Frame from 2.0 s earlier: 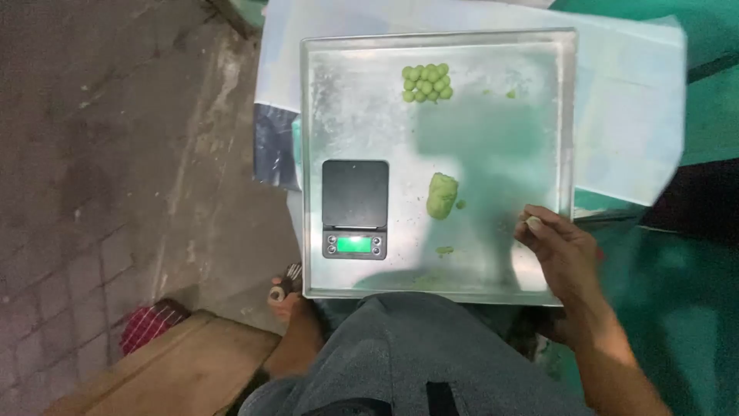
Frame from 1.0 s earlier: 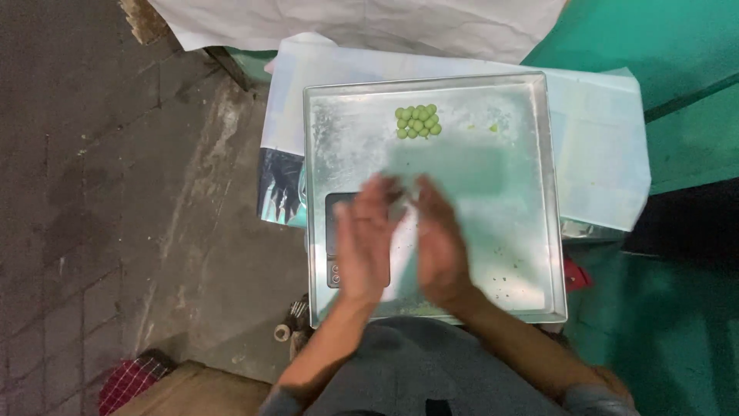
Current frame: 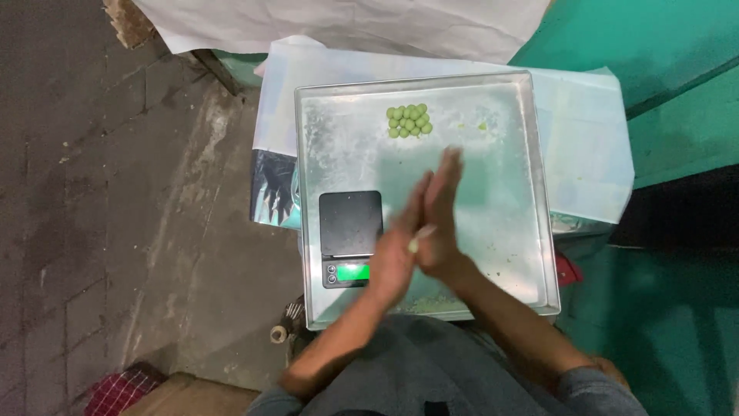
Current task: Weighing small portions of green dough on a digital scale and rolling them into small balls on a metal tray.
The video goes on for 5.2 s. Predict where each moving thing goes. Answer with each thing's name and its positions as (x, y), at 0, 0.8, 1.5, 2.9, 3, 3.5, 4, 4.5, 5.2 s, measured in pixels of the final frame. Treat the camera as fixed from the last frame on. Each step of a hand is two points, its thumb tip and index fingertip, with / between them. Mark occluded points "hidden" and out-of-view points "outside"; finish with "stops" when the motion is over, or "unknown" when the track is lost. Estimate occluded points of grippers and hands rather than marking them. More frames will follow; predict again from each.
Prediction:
small green dough ball: (413, 245) (413, 222) (400, 239) (401, 124) (400, 123) (399, 124) hidden hidden hidden
left hand: (440, 223)/(423, 178) (399, 191)/(433, 180) (403, 235)/(414, 226) (402, 132)/(401, 113) (401, 132)/(398, 106) (403, 133)/(401, 110) (431, 188)/(418, 161) (434, 234)/(422, 196) (430, 230)/(426, 203)
right hand: (414, 244)/(456, 153) (462, 163)/(475, 112) (401, 253)/(396, 226) (524, 256)/(534, 239) (523, 254)/(534, 239) (521, 256)/(528, 242) (488, 238)/(491, 221) (448, 242)/(445, 233) (446, 221)/(451, 208)

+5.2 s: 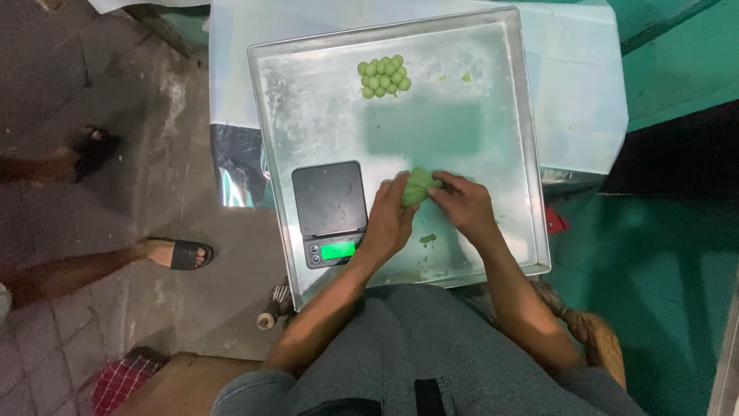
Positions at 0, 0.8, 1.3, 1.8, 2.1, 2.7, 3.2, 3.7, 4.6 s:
large green dough lump: (417, 186) (435, 198) (441, 198) (429, 187) (431, 189) (419, 198) stops
small green dough piece: hidden hidden hidden hidden hidden (331, 188) (365, 189) (447, 223) (438, 233)
left hand: (413, 201)/(407, 171) (430, 205)/(429, 177) (441, 209)/(434, 187) (420, 205)/(428, 189) (419, 204)/(420, 188) (326, 197)/(321, 174) (368, 196)/(367, 188) (447, 235)/(443, 221) (438, 235)/(439, 228)
right hand: (430, 189)/(434, 174) (448, 195)/(440, 192) (446, 198)/(448, 184) (438, 203)/(435, 182) (444, 199)/(433, 180) (447, 220)/(440, 211) (444, 235)/(440, 213) (448, 232)/(449, 218) (444, 232)/(446, 226)

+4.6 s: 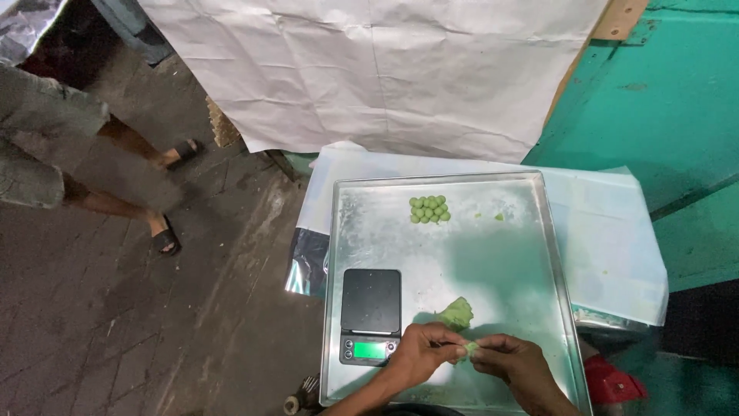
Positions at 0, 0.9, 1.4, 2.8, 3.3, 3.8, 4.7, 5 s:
left hand: (465, 349)/(467, 343) (465, 342)/(467, 342) (464, 350)/(470, 350) (448, 345)/(453, 340) (459, 349)/(464, 350) stops
right hand: (474, 351)/(477, 346) (479, 356)/(476, 344) (471, 356)/(476, 344) (470, 359)/(473, 343) (471, 357)/(472, 346) (467, 360)/(460, 338) (469, 362)/(467, 349) (472, 357)/(468, 348)

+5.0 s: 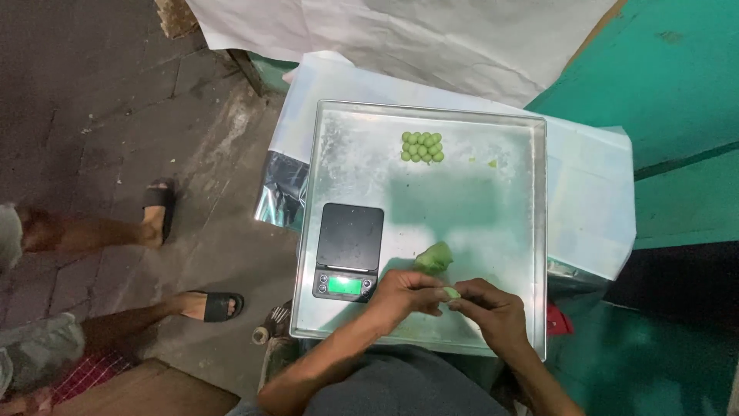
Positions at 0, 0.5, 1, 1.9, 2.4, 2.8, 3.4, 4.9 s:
left hand: (445, 293)/(447, 289) (445, 295)/(451, 295) (445, 295)/(446, 300) (444, 299)/(452, 301) (447, 297)/(446, 287) (449, 295)/(460, 301) (450, 294)/(452, 295) (450, 291)/(449, 287)
right hand: (453, 301)/(451, 293) (448, 305)/(449, 291) (453, 306)/(460, 299) (452, 313)/(449, 291) (459, 301)/(458, 294) (458, 306)/(459, 289) (468, 306)/(468, 292) (462, 299)/(463, 288)

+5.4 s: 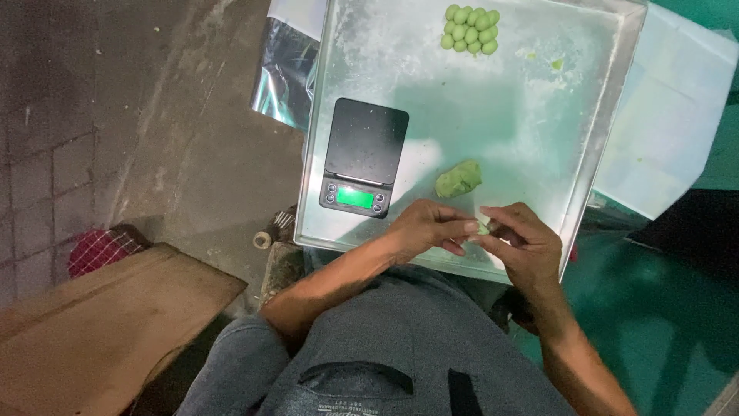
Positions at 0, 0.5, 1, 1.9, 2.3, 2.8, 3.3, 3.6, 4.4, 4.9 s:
small green dough piece: (480, 229) (479, 226) (474, 225) (472, 220) (476, 227) (471, 233) (470, 223) (474, 236) (512, 207) (565, 248)
left hand: (477, 227)/(478, 225) (480, 219)/(479, 219) (470, 218)/(470, 221) (464, 218)/(463, 217) (471, 220)/(471, 225) (469, 226)/(463, 229) (481, 226)/(484, 217) (477, 234)/(463, 190) (195, 197)/(185, 185) (264, 239)/(261, 242)
right hand: (475, 237)/(487, 214) (471, 231)/(478, 218) (474, 232)/(482, 219) (475, 230)/(481, 214) (467, 231)/(474, 217) (465, 238)/(474, 224) (465, 225)/(473, 200) (465, 236)/(467, 216) (520, 197)/(503, 189) (550, 196)/(520, 195)

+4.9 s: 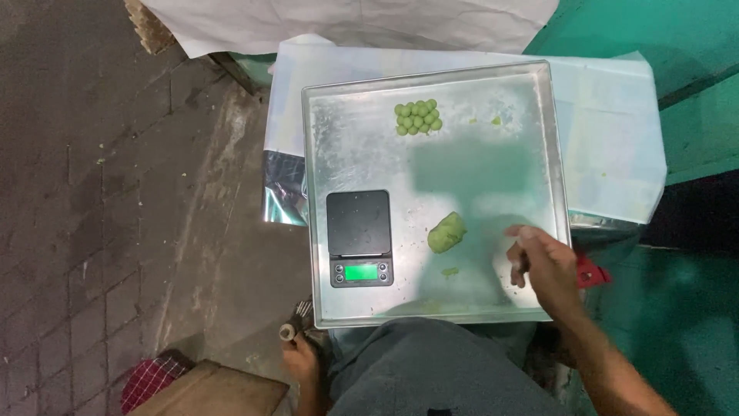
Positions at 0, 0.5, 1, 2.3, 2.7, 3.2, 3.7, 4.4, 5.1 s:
small green dough piece: (561, 275) (630, 303) (594, 289) hidden hidden hidden hidden (486, 331) hidden
left hand: (295, 332)/(294, 337) (293, 342)/(301, 346) (292, 345)/(305, 350) (292, 327)/(307, 333) (294, 331)/(315, 338) (293, 330)/(310, 336) (291, 327)/(305, 332) (293, 331)/(311, 342) (291, 331)/(305, 337)
right hand: (525, 232)/(503, 237) (617, 296)/(611, 287) (595, 288)/(596, 271) (499, 309)/(494, 311) (493, 312)/(496, 300) (485, 317)/(487, 306) (482, 320)/(477, 312) (484, 315)/(480, 340) (471, 327)/(467, 305)

